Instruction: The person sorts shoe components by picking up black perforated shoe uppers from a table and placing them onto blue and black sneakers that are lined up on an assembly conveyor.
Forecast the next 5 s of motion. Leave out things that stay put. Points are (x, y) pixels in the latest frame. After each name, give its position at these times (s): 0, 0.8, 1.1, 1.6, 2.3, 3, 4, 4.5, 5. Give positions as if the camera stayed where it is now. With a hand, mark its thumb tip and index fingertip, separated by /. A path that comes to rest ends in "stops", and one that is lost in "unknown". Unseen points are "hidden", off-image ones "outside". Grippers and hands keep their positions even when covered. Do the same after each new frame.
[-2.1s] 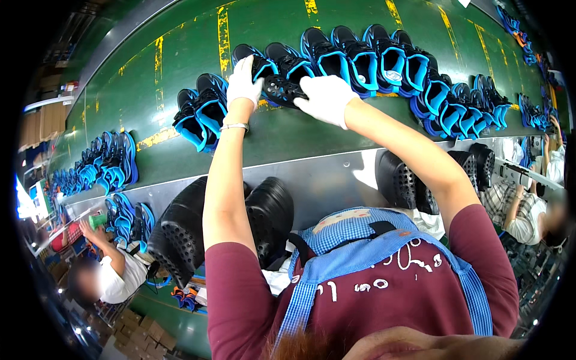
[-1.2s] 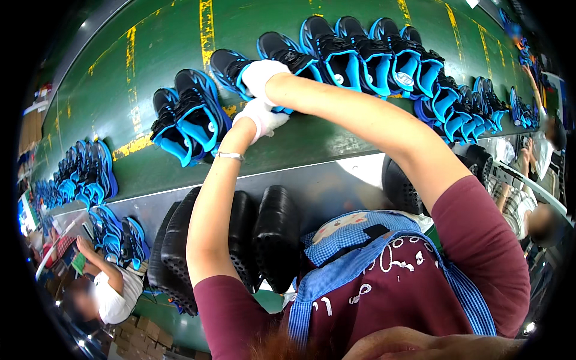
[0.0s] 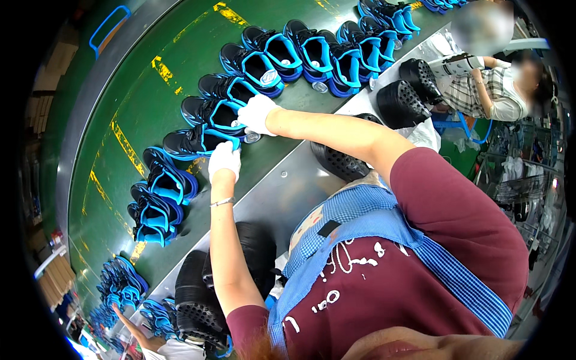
black perforated shoe insert: (423, 79) (423, 76) (436, 72) (322, 143) (223, 153) hidden hidden hidden hidden
black and blue sneaker: (198, 142) (211, 152) (211, 152) (211, 152) (198, 152) (197, 149) (176, 161) stops
black and blue sneaker: (212, 113) (220, 122) (220, 122) (220, 122) (220, 122) (220, 122) (218, 120) (217, 111) (258, 96)
black and blue sneaker: (340, 65) (340, 65) (340, 65) (340, 65) (340, 65) (340, 65) (340, 65) (350, 52) (368, 41)
left hand: (238, 148)/(232, 148) (255, 167)/(237, 156) (276, 161)/(262, 150) (325, 142)/(321, 131) (251, 159)/(230, 154) (249, 146)/(244, 142) (264, 119)/(245, 105) (261, 120)/(254, 110) (292, 101)/(277, 87)
right hand: (249, 129)/(248, 122) (427, 95)/(432, 85) (443, 92)/(449, 81) (355, 149)/(345, 128) (234, 146)/(240, 131) (213, 152)/(214, 148) (370, 59)/(383, 59) (362, 49)/(364, 46) (441, 66)/(438, 64)

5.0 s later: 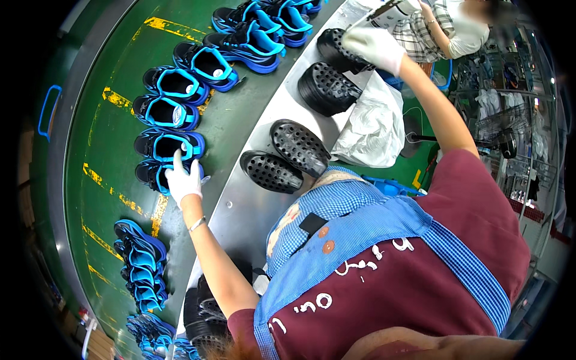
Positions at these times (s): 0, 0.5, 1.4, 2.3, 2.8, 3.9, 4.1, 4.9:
black perforated shoe insert: (333, 86) (330, 86) (294, 144) (185, 179) hidden hidden hidden hidden
black perforated shoe insert: hidden hidden hidden hidden hidden (363, 40) (362, 41) (358, 54)
black and blue sneaker: (162, 175) (173, 183) (173, 183) (158, 183) (162, 172) (153, 202) (153, 203) (154, 198)
left hand: (195, 161)/(178, 152) (221, 184)/(207, 175) (248, 148)/(258, 133) (196, 193)/(188, 190) (198, 172)/(189, 173) (177, 209)/(167, 206) (172, 214)/(155, 211) (264, 146)/(243, 135)
right hand: (347, 45)/(346, 42) (358, 99)/(351, 85) (341, 144)/(328, 134) (200, 185)/(207, 168) (175, 182)/(179, 172) (322, 56)/(319, 48) (375, 52)/(376, 43) (373, 72)/(372, 53)

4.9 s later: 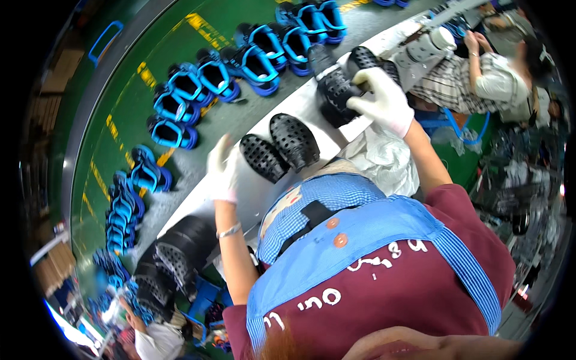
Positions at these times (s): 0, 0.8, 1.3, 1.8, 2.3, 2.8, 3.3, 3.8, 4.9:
black perforated shoe insert: (333, 81) (192, 161) (165, 142) hidden hidden hidden hidden hidden hidden
black perforated shoe insert: hidden hidden hidden hidden hidden (345, 76) (359, 84) (347, 83) (203, 121)
black and blue sneaker: (172, 132) (172, 132) (162, 132) (166, 127) (162, 128) (140, 173) (141, 178) stops
black and blue sneaker: (176, 105) (176, 105) (176, 105) (176, 105) (176, 105) (176, 105) (176, 105) (176, 105) (164, 107)
left hand: (237, 151)/(226, 136) (198, 156)/(204, 150) (196, 150)/(180, 140) (201, 137)/(199, 137) (195, 140)/(195, 141) (171, 173)/(163, 167) (239, 146)/(231, 135) (267, 117)/(260, 109) (182, 110)/(178, 110)
right hand: (355, 102)/(358, 82) (217, 166)/(226, 151) (175, 134)/(189, 123) (175, 138)/(182, 131) (164, 137)/(167, 131) (288, 88)/(292, 80) (377, 106)/(378, 90) (369, 112)/(371, 91) (221, 128)/(236, 117)

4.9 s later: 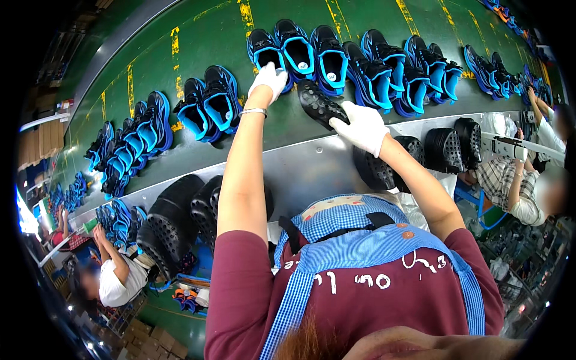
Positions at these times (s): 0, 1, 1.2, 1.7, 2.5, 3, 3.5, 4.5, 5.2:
black perforated shoe insert: hidden hidden hidden hidden (479, 142) (487, 149) (413, 144) (316, 88) hidden
black and blue sneaker: (267, 56) (269, 71) (268, 72) (267, 65) (248, 74) stops
black and blue sneaker: (295, 48) (295, 48) (295, 48) (295, 48) (292, 74) (310, 81) (310, 81) (289, 72) (287, 72)
left hand: (283, 71)/(275, 66) (304, 98)/(299, 97) (305, 100)/(301, 97) (294, 96)/(285, 94) (314, 98)/(308, 92) (322, 113)/(310, 97) (408, 135)/(404, 119) (318, 106)/(312, 94) (319, 106)/(313, 103)
right hand: (332, 122)/(347, 119) (285, 87)/(286, 86) (285, 88)/(286, 87) (280, 88)/(281, 76) (478, 159)/(485, 154) (483, 165)/(492, 161) (429, 165)/(429, 144) (327, 89)/(341, 86) (294, 87)/(297, 88)

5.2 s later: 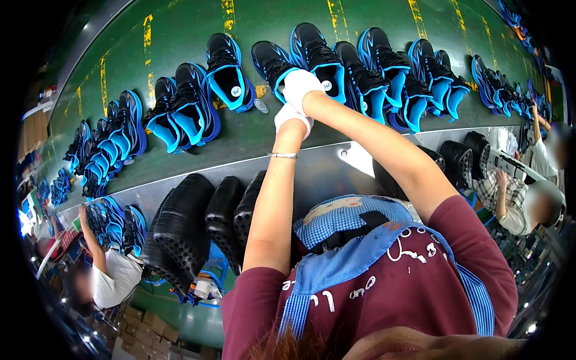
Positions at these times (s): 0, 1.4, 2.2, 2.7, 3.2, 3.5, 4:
black perforated shoe insert: hidden (472, 166) (463, 161) (456, 179) (399, 157) (384, 117) hidden
black and blue sneaker: (275, 67) (263, 67) stops
black and blue sneaker: (317, 61) (348, 91) (363, 87) (363, 87) (363, 87) (356, 78) (348, 71)
left hand: (310, 108)/(302, 103) (364, 125)/(358, 115) (369, 136)/(371, 116) (438, 152)/(432, 140) (398, 134)/(391, 125) (373, 127)/(362, 110) (368, 120)/(356, 106)
right hand: (283, 88)/(286, 88) (440, 119)/(441, 108) (462, 180)/(469, 167) (459, 201)/(467, 183) (404, 182)/(406, 167) (393, 135)/(402, 127) (356, 91)/(355, 89)

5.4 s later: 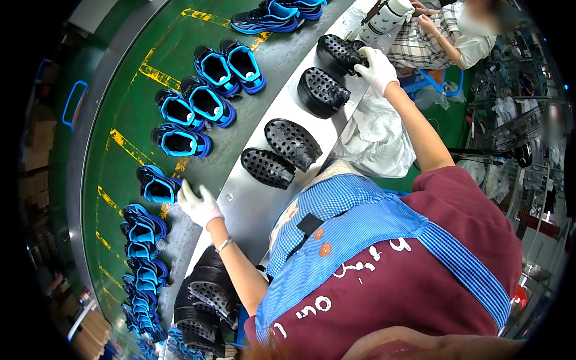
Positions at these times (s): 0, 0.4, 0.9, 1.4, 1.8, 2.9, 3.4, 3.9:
black perforated shoe insert: (341, 53) (341, 51) (348, 48) (253, 152) (216, 164) hidden hidden hidden
black and blue sneaker: (182, 140) (182, 140) (182, 140) (182, 140) (182, 140) (173, 141) (174, 139) (161, 154)
left hand: (200, 187)/(185, 181) (215, 181)/(200, 175) (224, 173)/(211, 167) (240, 146)/(257, 132) (216, 163)/(224, 155) (210, 145)/(211, 147) (209, 147)/(208, 150) (201, 135)/(188, 123)
right hand: (357, 65)/(360, 51) (353, 70)/(353, 54) (362, 67)/(363, 50) (287, 155)/(272, 135) (237, 169)/(244, 151) (187, 147)/(194, 143) (184, 145)/(185, 142) (229, 131)/(221, 120)

